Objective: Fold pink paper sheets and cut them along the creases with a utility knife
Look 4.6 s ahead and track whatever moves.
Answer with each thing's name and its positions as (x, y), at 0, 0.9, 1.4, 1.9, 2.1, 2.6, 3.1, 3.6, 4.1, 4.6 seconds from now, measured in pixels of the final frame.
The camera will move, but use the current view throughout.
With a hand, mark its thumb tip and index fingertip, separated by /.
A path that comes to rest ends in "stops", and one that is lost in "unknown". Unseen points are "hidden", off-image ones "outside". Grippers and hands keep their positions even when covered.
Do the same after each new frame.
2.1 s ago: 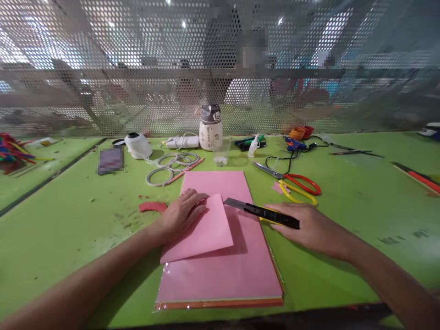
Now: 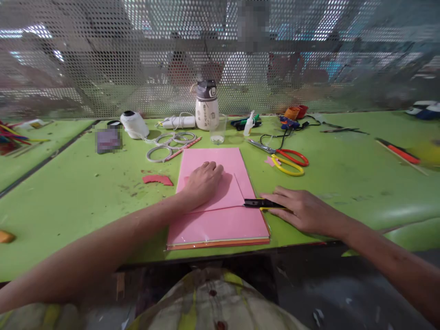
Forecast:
black and yellow utility knife: (264, 204) (278, 196) (280, 202) (279, 203) (275, 202) (276, 204) (264, 210) (278, 207) (284, 201) (272, 206)
folded pink paper sheet: (217, 192) (228, 199) (228, 200) (227, 198) (226, 199) (228, 197) (227, 198) (226, 195) (227, 199) (229, 202)
left hand: (220, 174)/(218, 176) (233, 185)/(243, 183) (237, 193)/(248, 189) (236, 192)/(247, 187) (236, 193)/(247, 188) (235, 193)/(248, 188) (236, 193)/(248, 188) (235, 184)/(245, 176) (237, 187)/(242, 180) (239, 192)/(243, 184)
right hand: (274, 209)/(261, 197) (284, 200)/(270, 191) (285, 204)/(272, 195) (285, 207)/(271, 199) (281, 206)/(269, 198) (279, 207)/(267, 200) (274, 212)/(259, 204) (286, 212)/(273, 201) (291, 208)/(282, 195) (277, 211)/(266, 201)

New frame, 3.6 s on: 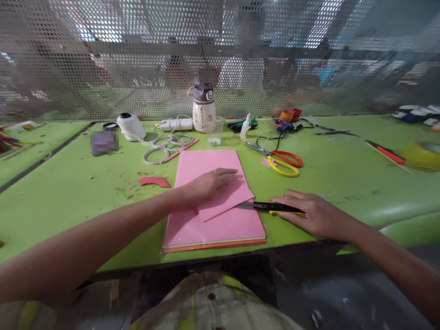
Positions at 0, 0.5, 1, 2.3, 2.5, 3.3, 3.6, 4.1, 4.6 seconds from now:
black and yellow utility knife: (274, 207) (280, 200) (268, 206) (276, 211) (279, 205) (296, 214) (282, 205) (275, 203) (267, 203)
folded pink paper sheet: (223, 196) (224, 200) (227, 202) (234, 204) (225, 193) (213, 196) (210, 196) (215, 193) (214, 194)
left hand: (232, 185)/(241, 177) (234, 188)/(239, 180) (236, 193)/(240, 185) (225, 242)/(238, 198) (214, 193)/(220, 189) unknown
right hand: (282, 211)/(269, 201) (287, 207)/(277, 195) (274, 211)/(263, 201) (273, 218)/(270, 215) (280, 217)/(281, 222) (304, 226)/(294, 217) (288, 211)/(283, 205) (281, 208)/(277, 203) (271, 206)/(266, 200)

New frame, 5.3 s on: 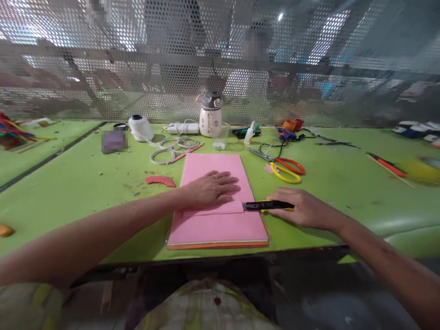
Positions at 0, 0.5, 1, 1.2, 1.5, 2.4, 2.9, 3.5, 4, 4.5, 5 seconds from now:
black and yellow utility knife: (268, 205) (270, 214) (267, 217) (262, 216) (263, 217) (262, 220) (257, 217) (257, 219) (251, 216) (251, 219) (248, 219)
right hand: (271, 211)/(265, 205) (275, 217)/(269, 209) (269, 221)/(264, 213) (266, 221)/(262, 214) (266, 223)/(262, 216) (263, 225)/(260, 218) (259, 223)/(257, 218) (260, 224)/(259, 219) (255, 224)/(257, 220) (255, 224)/(259, 221) (254, 226)/(254, 219)

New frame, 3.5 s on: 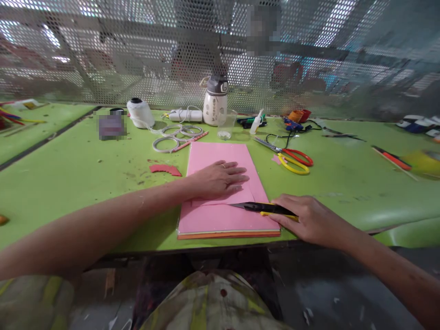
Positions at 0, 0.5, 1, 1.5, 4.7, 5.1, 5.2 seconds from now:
black and yellow utility knife: (267, 208) (260, 206) (261, 208) (258, 209) (279, 190) (275, 206) (276, 208)
folded pink paper sheet: (221, 191) (221, 190) (221, 191) (221, 191) (208, 172) (220, 180) (223, 186)
right hand: (271, 213)/(268, 208) (266, 214)/(267, 209) (266, 214)/(268, 211) (265, 216)/(264, 208) (283, 198)/(283, 195) (276, 212)/(275, 207) (277, 215)/(276, 210)

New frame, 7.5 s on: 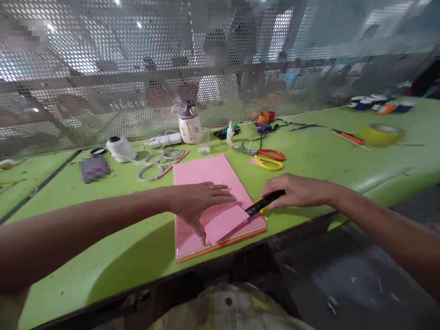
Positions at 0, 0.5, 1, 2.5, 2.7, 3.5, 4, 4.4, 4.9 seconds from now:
black and yellow utility knife: (264, 202) (262, 200) (262, 206) (261, 213) (259, 213) (249, 216) (243, 218) (236, 217) (256, 227)
folded pink paper sheet: (221, 218) (217, 214) (215, 202) stops
left hand: (206, 246)/(238, 202) (203, 242)/(232, 211) (198, 193)/(213, 191) (230, 192)/(231, 180) (230, 191)/(231, 181) (230, 192)/(231, 180) (230, 191)/(232, 181) (230, 191)/(231, 181) (230, 189)/(232, 177)
right hand: (266, 208)/(261, 203) (263, 207)/(258, 203) (262, 210)/(258, 207) (260, 219)/(258, 213) (258, 219)/(255, 212) (250, 223)/(249, 216) (244, 223)/(241, 217) (239, 223)/(237, 218) (260, 233)/(256, 225)

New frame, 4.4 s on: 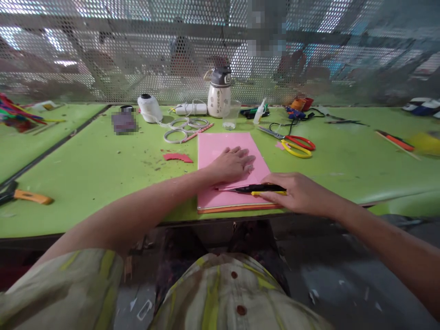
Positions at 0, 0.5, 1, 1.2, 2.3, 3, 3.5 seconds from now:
black and yellow utility knife: (258, 189) (279, 200) (290, 182) (288, 181) (291, 176) (290, 157) (280, 159)
folded pink paper sheet: (234, 175) (236, 175) (235, 174) (235, 174) (241, 182) (249, 175) (242, 170)
left hand: (253, 167)/(254, 159) (253, 164)/(256, 155) (245, 155)/(248, 155) (243, 156)/(247, 157) (238, 152)/(237, 155) (243, 147)/(241, 150) (233, 140)/(231, 142)
right hand: (262, 194)/(258, 190) (284, 205)/(277, 199) (296, 187)/(293, 185) (296, 185)/(293, 183) (296, 180)/(293, 178) (292, 162)/(290, 160) (282, 164)/(276, 163)

